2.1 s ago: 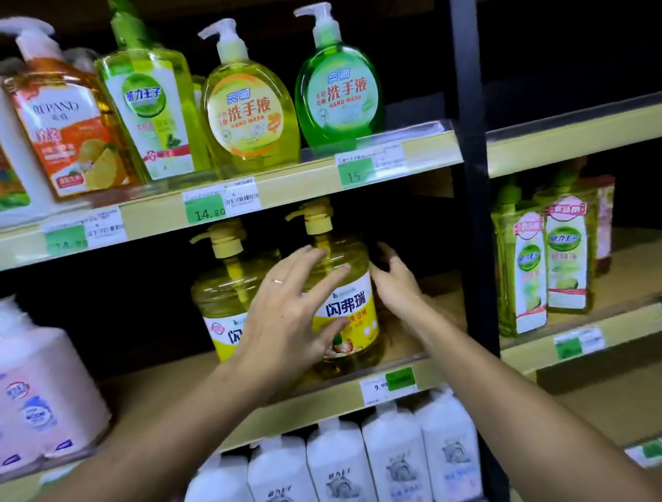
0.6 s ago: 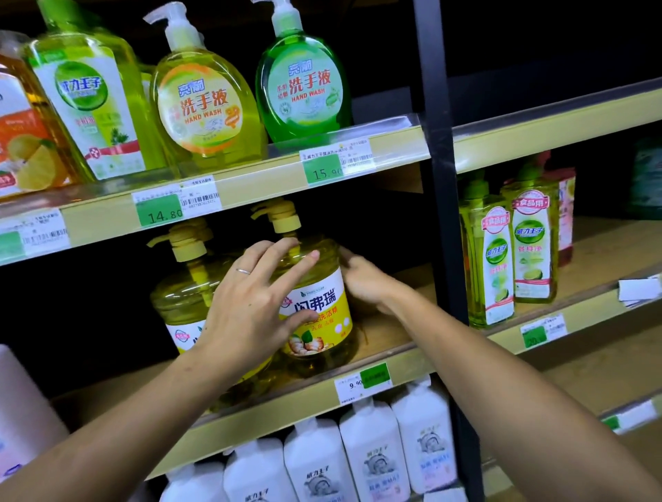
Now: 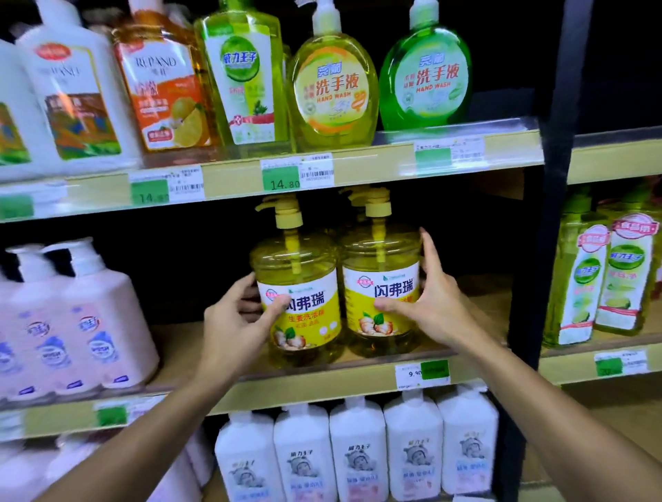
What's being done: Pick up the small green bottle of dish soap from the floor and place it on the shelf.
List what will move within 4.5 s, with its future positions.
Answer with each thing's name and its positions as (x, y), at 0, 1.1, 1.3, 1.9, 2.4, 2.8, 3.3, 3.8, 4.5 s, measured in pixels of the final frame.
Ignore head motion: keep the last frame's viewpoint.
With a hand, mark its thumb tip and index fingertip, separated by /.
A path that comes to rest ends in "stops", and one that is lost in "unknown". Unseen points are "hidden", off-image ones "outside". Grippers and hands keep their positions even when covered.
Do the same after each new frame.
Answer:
slim green dish soap pump bottle: (577, 279) (577, 279) (577, 279) (578, 268) (557, 265) (553, 269) (551, 273) (574, 272) hidden
slim green dish soap pump bottle: (627, 267) (627, 267) (627, 267) (643, 264) (612, 261) (604, 268) (608, 270) (633, 268) hidden
left hand: (285, 301)/(265, 272) (492, 391)/(492, 363) (569, 379)/(551, 342) (633, 316)/(557, 283) (602, 298)/(529, 264) (597, 301)/(527, 267) (597, 308)/(524, 268) (623, 330)/(563, 289) outside
right hand: (374, 302)/(422, 226) (561, 358)/(558, 366) (629, 386)/(617, 388) (648, 290)/(659, 270) (612, 274)/(620, 247) (616, 284)/(598, 252) (619, 287)/(596, 257) (645, 310)/(651, 272) outside

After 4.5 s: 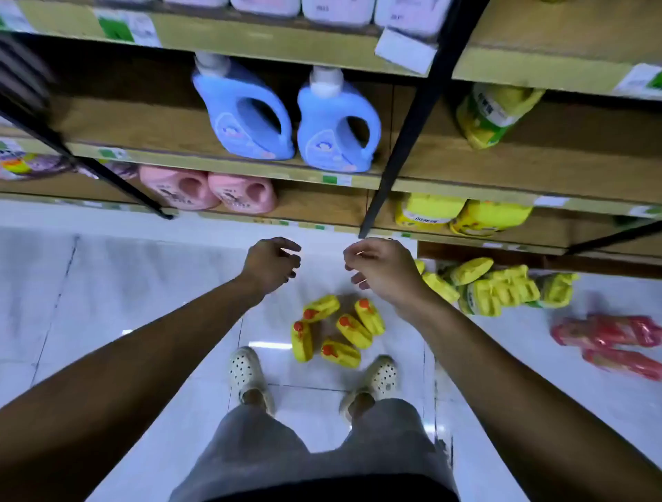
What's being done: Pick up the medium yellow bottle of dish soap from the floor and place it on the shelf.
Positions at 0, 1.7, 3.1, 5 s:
yellow dish soap jug with red pump: (302, 342) (293, 318) (579, 301) outside
left hand: (293, 264)/(299, 257) (286, 329)/(297, 309) (559, 302)/(541, 275) outside
right hand: (347, 260)/(344, 262) (297, 286)/(309, 300) (621, 252)/(594, 257) outside

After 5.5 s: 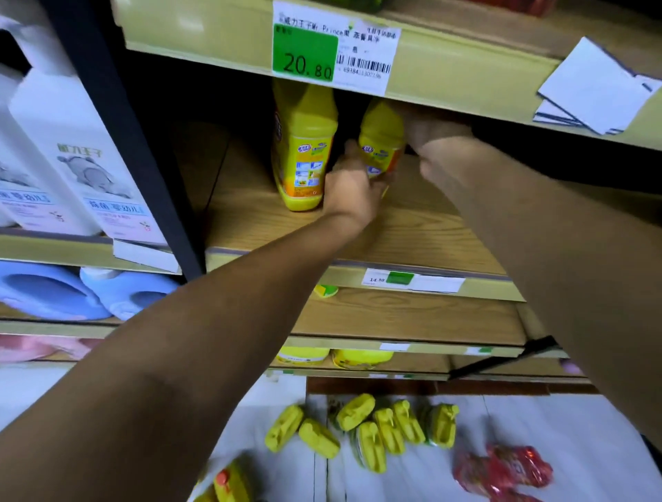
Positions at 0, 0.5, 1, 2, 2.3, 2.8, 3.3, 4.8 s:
yellow dish soap jug with red pump: outside outside outside outside outside (199, 482) (325, 365) (443, 177)
left hand: (390, 171)/(350, 149) (361, 206)/(353, 196) (195, 466)/(199, 455) outside outside outside/(195, 450) (294, 389)/(288, 327) (439, 219)/(403, 208)

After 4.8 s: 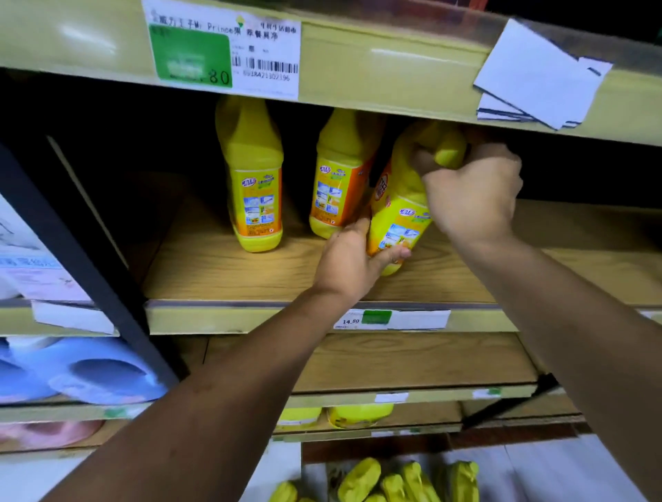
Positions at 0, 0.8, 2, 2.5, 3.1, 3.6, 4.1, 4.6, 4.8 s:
yellow dish soap jug with red pump: outside outside outside outside outside (480, 364) (516, 273) (503, 239) (488, 227)
left hand: (409, 247)/(371, 239) (181, 483)/(190, 477) outside outside (216, 428)/(251, 438) (439, 371)/(394, 322) (475, 343)/(429, 257) (451, 283)/(429, 231) (428, 287)/(422, 239)
right hand: (412, 145)/(441, 161) (205, 489)/(200, 495) outside outside outside/(253, 499) (563, 300)/(599, 272) (596, 217)/(631, 192) (582, 172)/(598, 167) (524, 154)/(564, 151)

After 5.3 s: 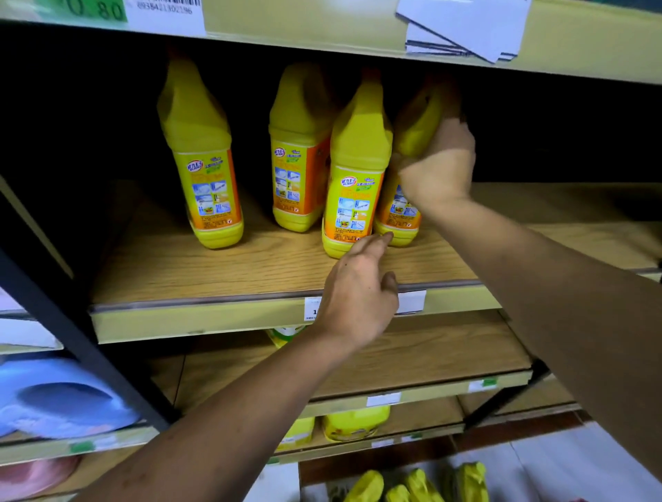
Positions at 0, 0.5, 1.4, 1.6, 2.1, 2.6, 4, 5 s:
yellow dish soap jug with red pump: outside outside outside outside outside outside (271, 199) (245, 184)
left hand: (387, 272)/(386, 227) (337, 309)/(351, 300) outside outside outside outside (290, 306)/(214, 192) (231, 276)/(225, 220)
right hand: (387, 148)/(420, 119) (365, 301)/(369, 277) outside outside outside outside (269, 79)/(304, 94) (203, 239)/(281, 172)

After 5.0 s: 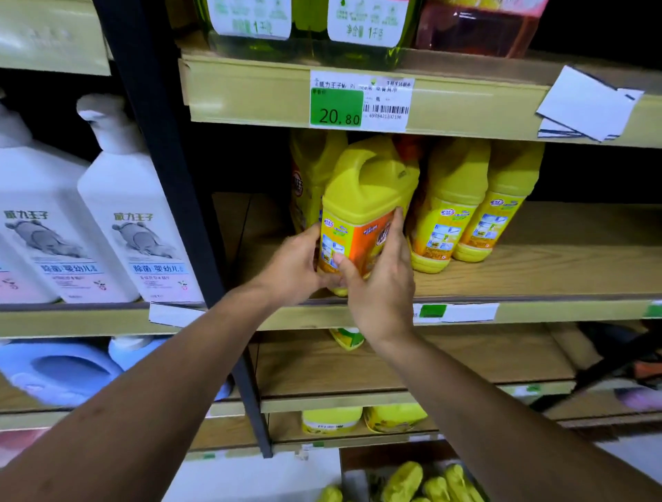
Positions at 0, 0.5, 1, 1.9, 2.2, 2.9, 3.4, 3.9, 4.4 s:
left hand: (347, 284)/(339, 238) (308, 339)/(310, 320) outside outside outside (242, 484)/(281, 485) (475, 367)/(446, 361) (624, 327)/(574, 286) (639, 304)/(610, 277)
right hand: (337, 256)/(402, 206) (318, 337)/(327, 313) outside outside outside outside outside outside outside

